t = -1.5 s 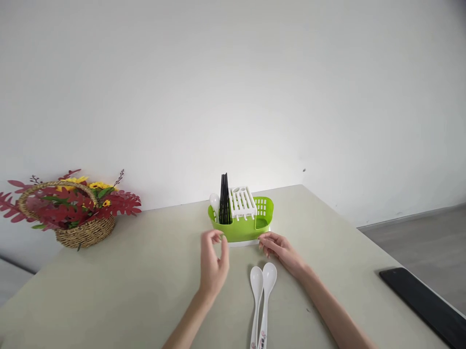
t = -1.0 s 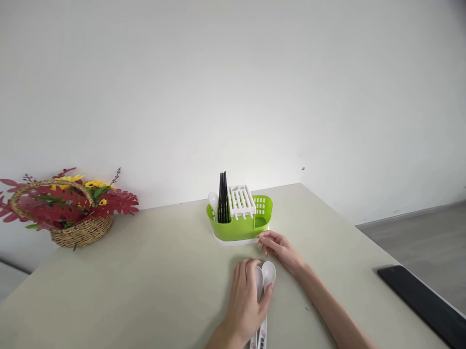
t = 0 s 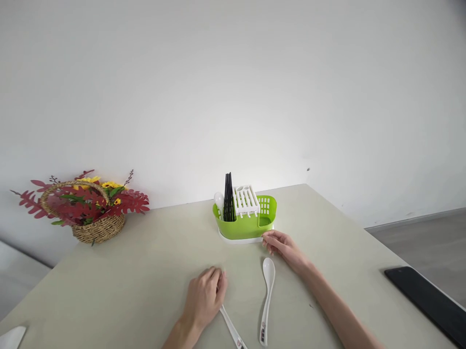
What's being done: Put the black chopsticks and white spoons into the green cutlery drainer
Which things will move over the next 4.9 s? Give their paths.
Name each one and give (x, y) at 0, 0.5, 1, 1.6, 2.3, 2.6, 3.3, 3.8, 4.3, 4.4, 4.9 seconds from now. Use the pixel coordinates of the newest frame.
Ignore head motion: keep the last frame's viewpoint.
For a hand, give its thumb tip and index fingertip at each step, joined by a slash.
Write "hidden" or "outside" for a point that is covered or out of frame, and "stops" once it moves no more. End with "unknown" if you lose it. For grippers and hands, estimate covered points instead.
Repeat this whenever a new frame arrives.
white spoon: (228, 321) (191, 286) (173, 217) (210, 201) (213, 216) (217, 216) (219, 217) (218, 210) (214, 209) stops
white spoon: (268, 298) (268, 298) (268, 298) (268, 298) (268, 298) (268, 298) (268, 298) (268, 298) (268, 298) (268, 298) (279, 277)
left hand: (224, 273)/(221, 289) (193, 249)/(183, 272) (169, 218)/(173, 223) (197, 208)/(201, 204) (204, 216)/(213, 216) (211, 214)/(219, 216) (221, 219)/(228, 220) (214, 212)/(223, 210) (240, 251)/(238, 242) (268, 271)/(256, 254) (279, 281)/(278, 269)

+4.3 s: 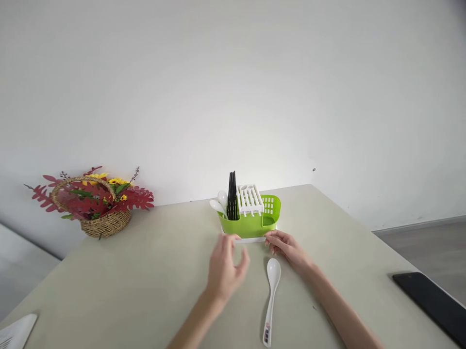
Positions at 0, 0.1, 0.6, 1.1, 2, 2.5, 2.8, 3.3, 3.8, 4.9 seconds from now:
white spoon: (272, 299) (272, 299) (280, 277) (220, 232) (224, 216) (221, 215) (274, 197) stops
left hand: (242, 249)/(240, 240) (270, 271)/(258, 253) (281, 281)/(280, 269) (227, 227)/(219, 215) (231, 216)/(224, 209) (225, 216)/(218, 210) (214, 235)/(211, 232) (216, 242)/(218, 245) (217, 246)/(219, 249) (223, 249)/(223, 253)
right hand: (268, 237)/(264, 239) (268, 236)/(265, 238) (270, 235)/(266, 237) (270, 235)/(266, 239) (268, 235)/(264, 238) (268, 235)/(264, 238) (268, 233)/(267, 235) (262, 237)/(263, 228) (280, 227)/(283, 222) (256, 252)/(257, 248)

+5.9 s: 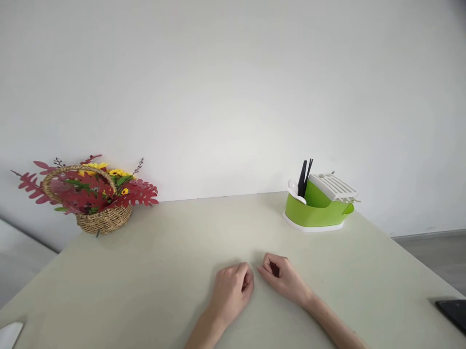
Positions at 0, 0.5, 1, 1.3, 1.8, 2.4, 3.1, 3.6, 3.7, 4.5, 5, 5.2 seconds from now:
right hand: (261, 268)/(274, 274) (261, 268)/(275, 274) (261, 269)/(275, 274) (261, 268)/(275, 274) (260, 268)/(274, 274) (260, 269)/(274, 275) (260, 267)/(274, 273) (292, 237)/(296, 232) (306, 233)/(314, 224) (327, 233)/(346, 210) (327, 233)/(337, 214) (322, 231)/(330, 220)

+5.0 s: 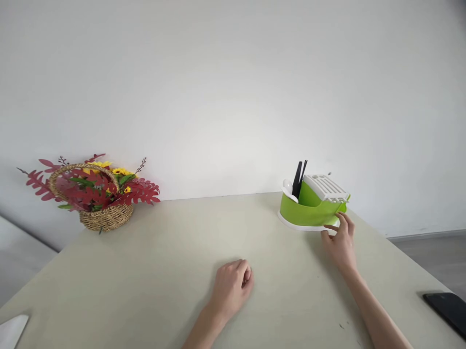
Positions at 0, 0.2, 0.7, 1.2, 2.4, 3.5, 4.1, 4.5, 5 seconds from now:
green cutlery drainer: (313, 206) (309, 208) (299, 213) (257, 228) (252, 235) stops
bunch of black chopsticks: (298, 181) (298, 181) (298, 181) (298, 181) (298, 181) (237, 210) hidden outside (125, 333)
left hand: (245, 274)/(245, 282) (245, 274)/(246, 282) (245, 274)/(246, 282) (245, 276)/(247, 282) (245, 257)/(239, 275) (233, 170)/(236, 187) unknown
right hand: (323, 231)/(333, 212) (318, 229)/(327, 219) (306, 231)/(314, 228) (275, 251)/(272, 243) (272, 255)/(265, 247) stops

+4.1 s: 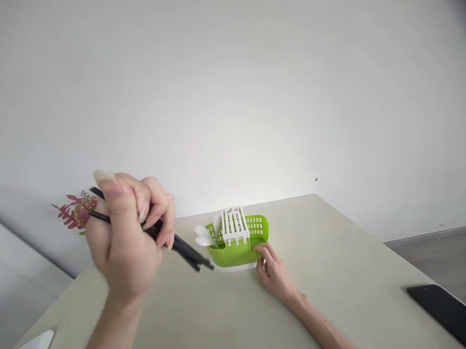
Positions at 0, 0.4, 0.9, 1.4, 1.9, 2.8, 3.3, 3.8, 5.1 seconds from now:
bunch of black chopsticks: hidden (145, 309) (133, 323) (134, 331) (134, 338) (132, 327) stops
white spoon: (217, 224) (217, 224) (217, 224) (217, 224) (217, 224) (217, 224) (218, 224) (217, 224) (177, 247)
white spoon: (203, 233) (203, 233) (203, 233) (203, 233) (203, 233) (203, 233) hidden hidden (174, 250)
white spoon: (205, 241) (205, 241) (205, 241) (205, 241) (205, 241) (205, 241) hidden hidden (175, 254)
left hand: (108, 173)/(142, 220) (150, 255)/(147, 284) (160, 254)/(150, 274) (165, 261)/(161, 275) (164, 270)/(160, 271) (218, 236)/(203, 220) (220, 227)/(216, 221) (221, 228)/(215, 228) (173, 223)/(170, 233)

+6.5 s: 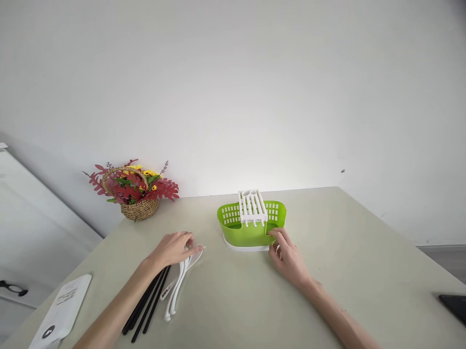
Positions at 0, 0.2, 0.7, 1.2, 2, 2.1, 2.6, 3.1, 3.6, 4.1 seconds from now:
green cutlery drainer: (251, 226) (251, 226) (251, 226) (234, 215) (185, 213) stops
left hand: (201, 246)/(190, 248) (210, 227)/(206, 224) (272, 222)/(265, 195) (240, 208)/(241, 193) (186, 202)/(185, 190) (197, 208)/(196, 192) (261, 251)/(265, 239) (263, 259)/(269, 243) stops
right hand: (273, 247)/(267, 238) (272, 247)/(266, 238) (273, 245)/(265, 234) (279, 242)/(276, 225) (273, 246)/(268, 238) (273, 246)/(267, 238) (268, 246)/(266, 248) stops

